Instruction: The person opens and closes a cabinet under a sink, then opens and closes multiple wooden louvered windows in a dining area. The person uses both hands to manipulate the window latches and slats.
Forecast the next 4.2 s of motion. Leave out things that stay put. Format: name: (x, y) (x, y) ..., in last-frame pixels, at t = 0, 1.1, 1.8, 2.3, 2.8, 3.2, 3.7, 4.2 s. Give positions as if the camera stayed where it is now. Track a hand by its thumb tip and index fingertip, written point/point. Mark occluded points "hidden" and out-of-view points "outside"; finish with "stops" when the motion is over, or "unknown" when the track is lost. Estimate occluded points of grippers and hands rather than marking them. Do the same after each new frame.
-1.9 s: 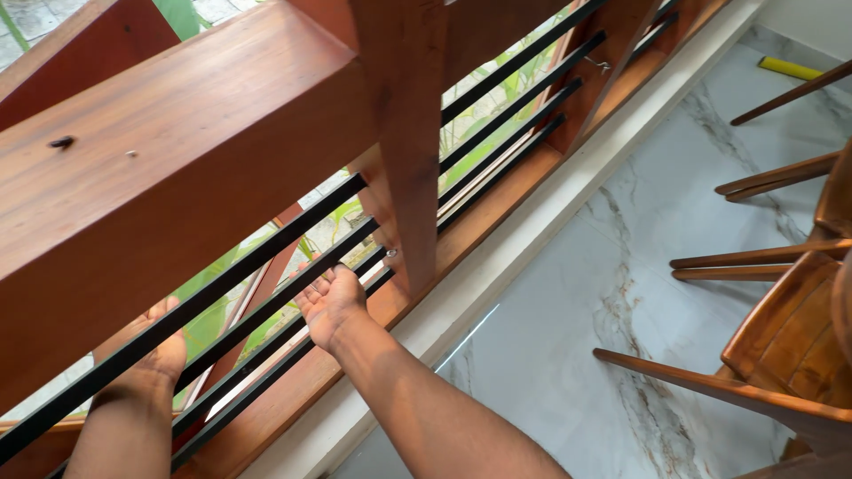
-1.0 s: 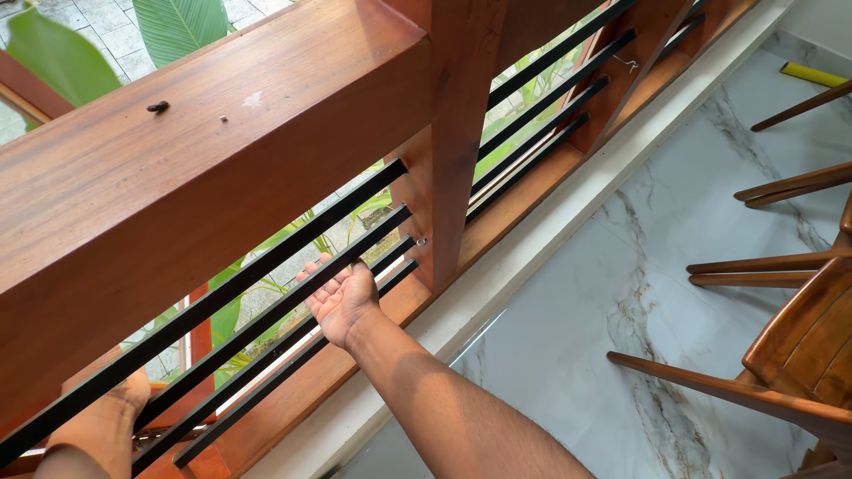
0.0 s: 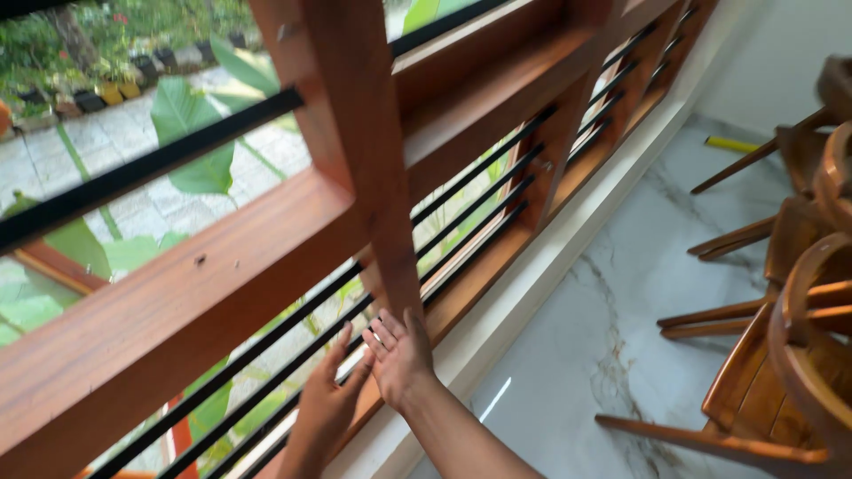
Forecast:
left hand: (370, 361)/(350, 330) outside unknown
right hand: (413, 310)/(381, 310) outside outside outside outside outside outside outside

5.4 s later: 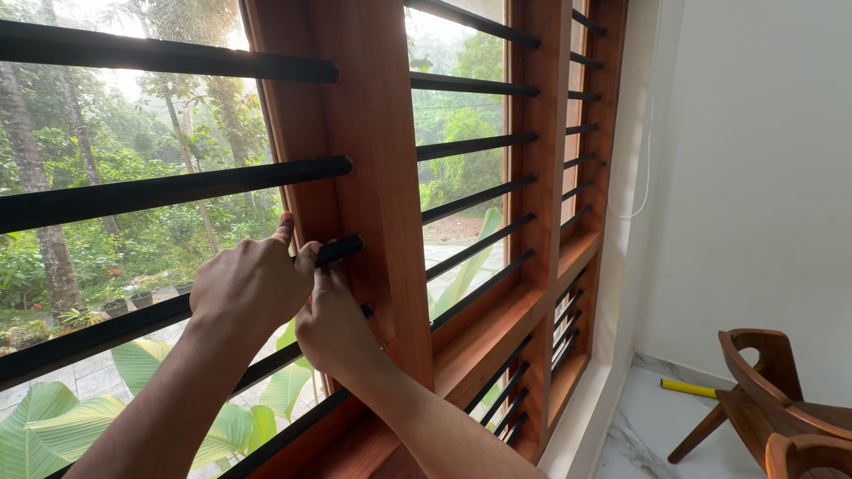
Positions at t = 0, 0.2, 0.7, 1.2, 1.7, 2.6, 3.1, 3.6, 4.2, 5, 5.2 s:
tall wooden-framed glass window sash: (140, 146) (144, 143) (93, 146) outside outside outside outside outside hidden hidden hidden
left hand: (312, 250)/(287, 218) (313, 243)/(284, 213) (300, 327)/(294, 304) (112, 357)/(85, 306) (38, 359)/(33, 315) outside (168, 445)/(162, 387) outside/(387, 465) outside outside outside
right hand: (305, 300)/(323, 257) (308, 294)/(321, 247) (235, 316)/(233, 260) (143, 360)/(158, 283) (139, 360)/(179, 317) (140, 363)/(177, 321) (244, 388)/(250, 339) (449, 471)/(440, 424) outside outside outside

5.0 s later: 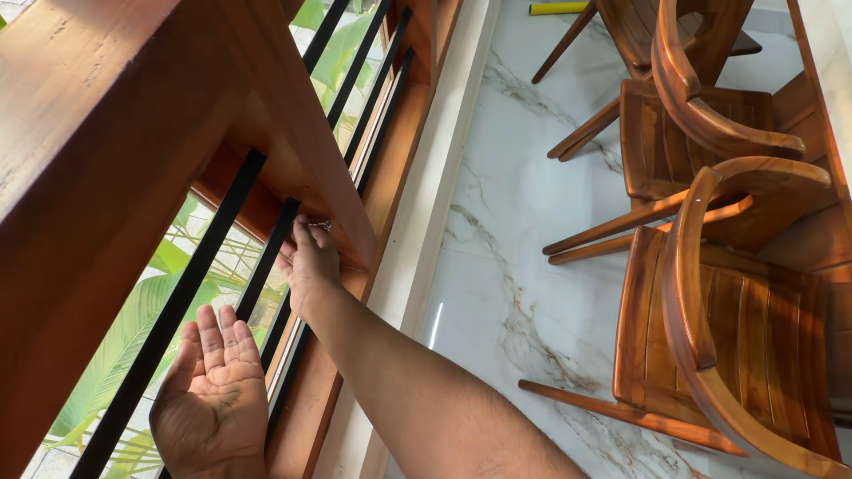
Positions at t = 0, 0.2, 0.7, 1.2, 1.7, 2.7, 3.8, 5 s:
small wooden-framed glass window sash: (173, 333) (173, 333) (173, 333) (187, 328) (182, 311) outside hidden hidden
left hand: (186, 341)/(192, 319) (188, 340)/(192, 320) (202, 333)/(209, 321) (209, 328)/(224, 313) (204, 335)/(214, 311) outside/(14, 382) (225, 323)/(229, 283) unknown
right hand: (303, 219)/(299, 221) (315, 224)/(310, 222) (331, 240)/(326, 235) (324, 241)/(320, 235) (303, 238)/(296, 239) (205, 267)/(149, 289) (305, 225)/(278, 239) unknown

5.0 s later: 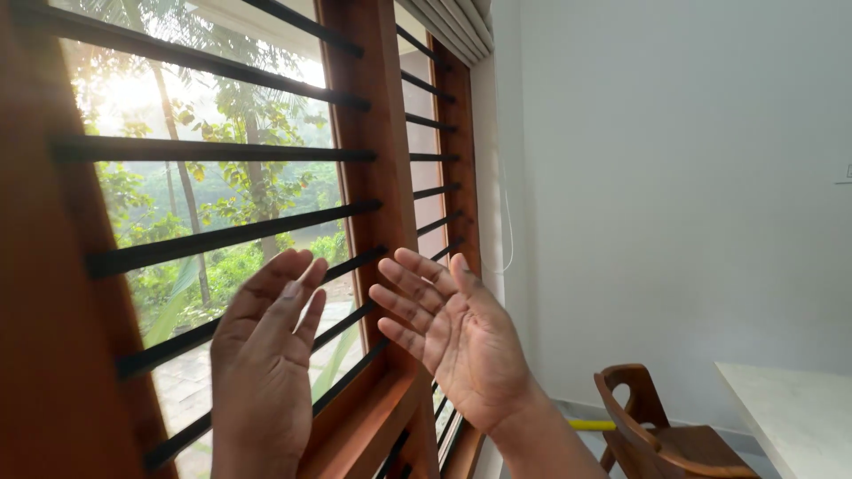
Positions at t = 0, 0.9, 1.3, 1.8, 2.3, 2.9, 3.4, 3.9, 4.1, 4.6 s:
tall wooden-framed glass window sash: (220, 200) (220, 200) (220, 200) (220, 200) (220, 200) (220, 200) (220, 200) (220, 200) (220, 200) (198, 207)
left hand: (293, 288)/(298, 262) (163, 414)/(168, 408) (211, 424)/(202, 402) (271, 399)/(227, 380) (268, 389)/(213, 373) (264, 379)/(218, 366) (210, 377)/(150, 374) (181, 369)/(126, 375) (183, 381)/(118, 381) (216, 460)/(155, 392)
right hand: (464, 255)/(399, 255) (227, 430)/(223, 424) (212, 472)/(203, 465) (269, 437)/(251, 431) (256, 440)/(236, 439) (218, 454)/(204, 442) (250, 380)/(225, 341) (221, 374)/(199, 319) (219, 375)/(195, 312) (241, 397)/(190, 376)

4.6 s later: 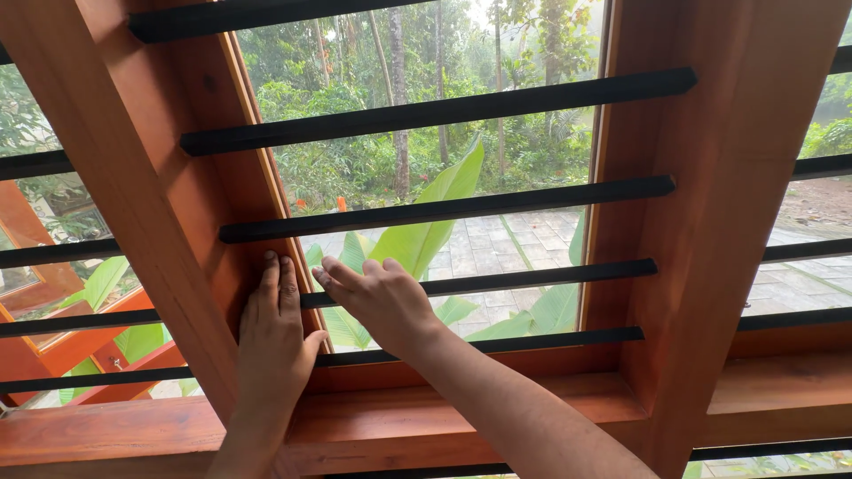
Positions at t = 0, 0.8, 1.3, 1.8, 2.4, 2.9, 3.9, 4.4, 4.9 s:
tall wooden-framed glass window sash: (426, 100) (458, 102) (482, 81) (493, 81) (515, 73) (521, 104) (521, 104) hidden hidden
left hand: (324, 335)/(284, 264) (327, 324)/(317, 260) (376, 269)/(354, 236) (434, 239)/(421, 192) (453, 239)/(431, 210) (428, 282)/(413, 239) outside outside (278, 467)/outside
right hand: (368, 302)/(317, 265) (344, 333)/(339, 272) (445, 263)/(450, 223) (527, 245)/(526, 242) (558, 246)/(556, 241) (507, 270)/(516, 262) outside outside (287, 465)/(280, 472)

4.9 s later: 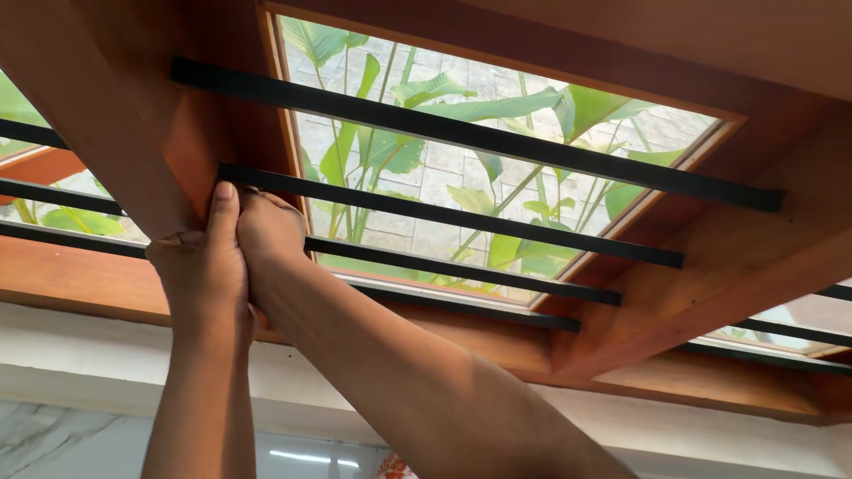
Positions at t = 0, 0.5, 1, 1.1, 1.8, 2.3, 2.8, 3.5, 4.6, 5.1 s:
small wooden-framed glass window sash: (473, 166) (473, 166) (473, 166) (473, 166) (505, 179) (486, 176) (480, 164) (465, 240) hidden hidden
left hand: (231, 186)/(230, 219) (235, 223)/(260, 240) (247, 247)/(268, 230) (252, 243)/(274, 228) (307, 201)/(313, 202) (315, 234)/(294, 191) (315, 228)/(300, 183) (341, 273)/(321, 218) unknown
right hand: (238, 196)/(229, 202) (229, 208)/(232, 213) (259, 222)/(253, 219) (267, 232)/(259, 232) (329, 250)/(347, 195) (324, 243)/(339, 183) (347, 212)/(359, 168) (348, 266)/(372, 227) unknown

